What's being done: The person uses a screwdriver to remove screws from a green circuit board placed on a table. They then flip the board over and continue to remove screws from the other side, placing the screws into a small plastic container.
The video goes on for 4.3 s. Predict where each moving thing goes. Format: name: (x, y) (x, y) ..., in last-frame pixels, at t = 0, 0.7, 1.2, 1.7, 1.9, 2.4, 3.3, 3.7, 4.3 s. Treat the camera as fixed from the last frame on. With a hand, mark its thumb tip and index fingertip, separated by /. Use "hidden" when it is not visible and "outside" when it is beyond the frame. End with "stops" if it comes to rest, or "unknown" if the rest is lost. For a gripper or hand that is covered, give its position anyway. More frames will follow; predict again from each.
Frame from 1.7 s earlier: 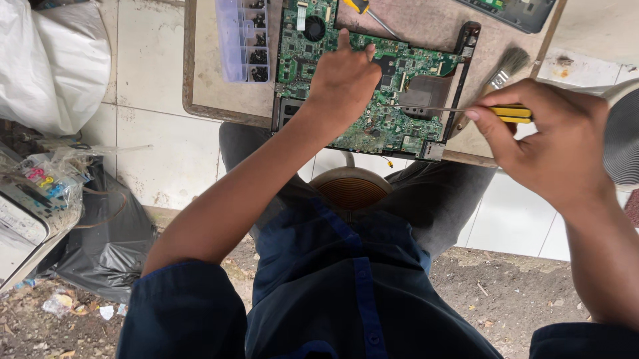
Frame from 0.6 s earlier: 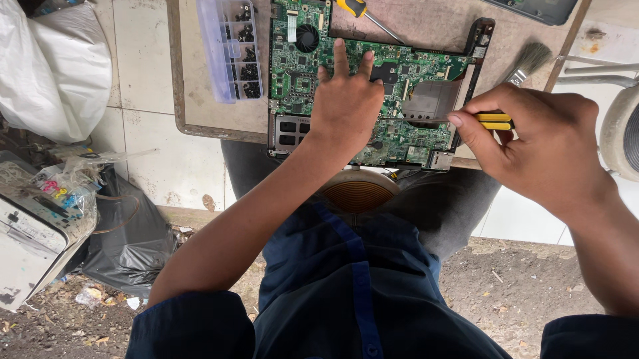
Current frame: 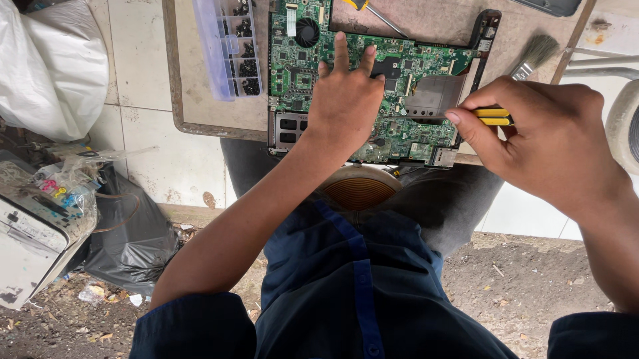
yellow screwdriver with black-striped handle: (465, 117) (462, 116) (460, 114) (527, 106) (539, 112) (559, 134) (541, 138) (586, 151) (599, 157)
left hand: (366, 99)/(379, 82) (363, 101)/(378, 81) (363, 101)/(379, 80) (386, 114)/(396, 89) (393, 112)/(404, 97) (410, 131)/(411, 122) (411, 131)/(402, 126) (412, 136)/(405, 127) (415, 143)/(407, 131)
right hand: (451, 112)/(472, 107) (445, 114)/(468, 106) (444, 115)/(465, 107) (514, 90)/(539, 95) (529, 95)/(554, 102) (552, 112)/(576, 120) (530, 136)/(555, 129) (592, 145)/(614, 143) (610, 149)/(638, 150)

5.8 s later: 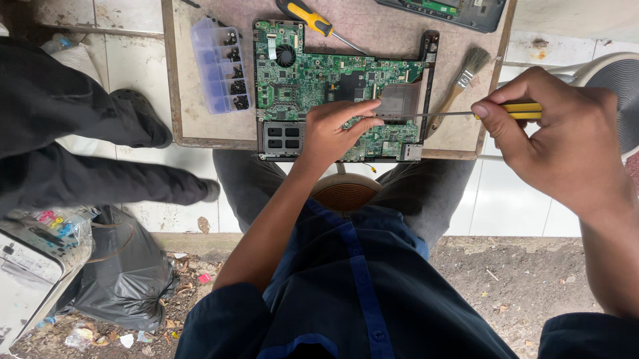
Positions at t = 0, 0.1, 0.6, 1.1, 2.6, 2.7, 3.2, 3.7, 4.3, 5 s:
yellow screwdriver with black-striped handle: (484, 113) (481, 113) (466, 108) (431, 118) (421, 115) (420, 115) (420, 114) (440, 107) (440, 106) (429, 113)
left hand: (381, 120)/(377, 103) (379, 120)/(377, 101) (354, 117)/(355, 96) (348, 123)/(357, 103) (348, 122)/(357, 103) (348, 122)/(357, 103) (352, 119)/(357, 105) (357, 124)/(356, 112) (361, 116)/(359, 119) (352, 122)/(352, 111)
right hand: (480, 105)/(499, 101) (476, 107)/(494, 102) (461, 104)/(477, 99) (424, 117)/(432, 112) (413, 117)/(422, 110) (413, 117)/(422, 110) (414, 115)/(423, 109) (434, 105)/(446, 99) (433, 105)/(447, 99) (421, 112)/(432, 105)

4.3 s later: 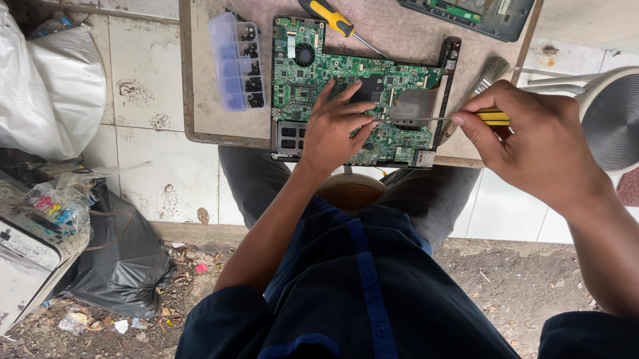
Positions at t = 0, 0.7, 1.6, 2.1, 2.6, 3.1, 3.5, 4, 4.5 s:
yellow screwdriver with black-striped handle: (463, 119) (451, 124) (440, 115) (437, 114) (431, 106) (411, 117) (409, 112) (407, 106) (409, 119)
left hand: (377, 121)/(374, 123) (366, 126)/(367, 114) (364, 126)/(366, 126) (365, 125)/(366, 127) (405, 119)/(405, 117) (398, 119)/(382, 129) (405, 122)/(393, 128) (400, 118)/(381, 129) (403, 128)/(399, 132)
right hand: (457, 117)/(471, 112) (443, 123)/(455, 116) (432, 112)/(447, 111) (427, 113)/(442, 110) (411, 111)/(428, 94) (404, 121)/(408, 114) (404, 120)/(420, 128) (395, 110)/(414, 108) (412, 129)/(398, 130)

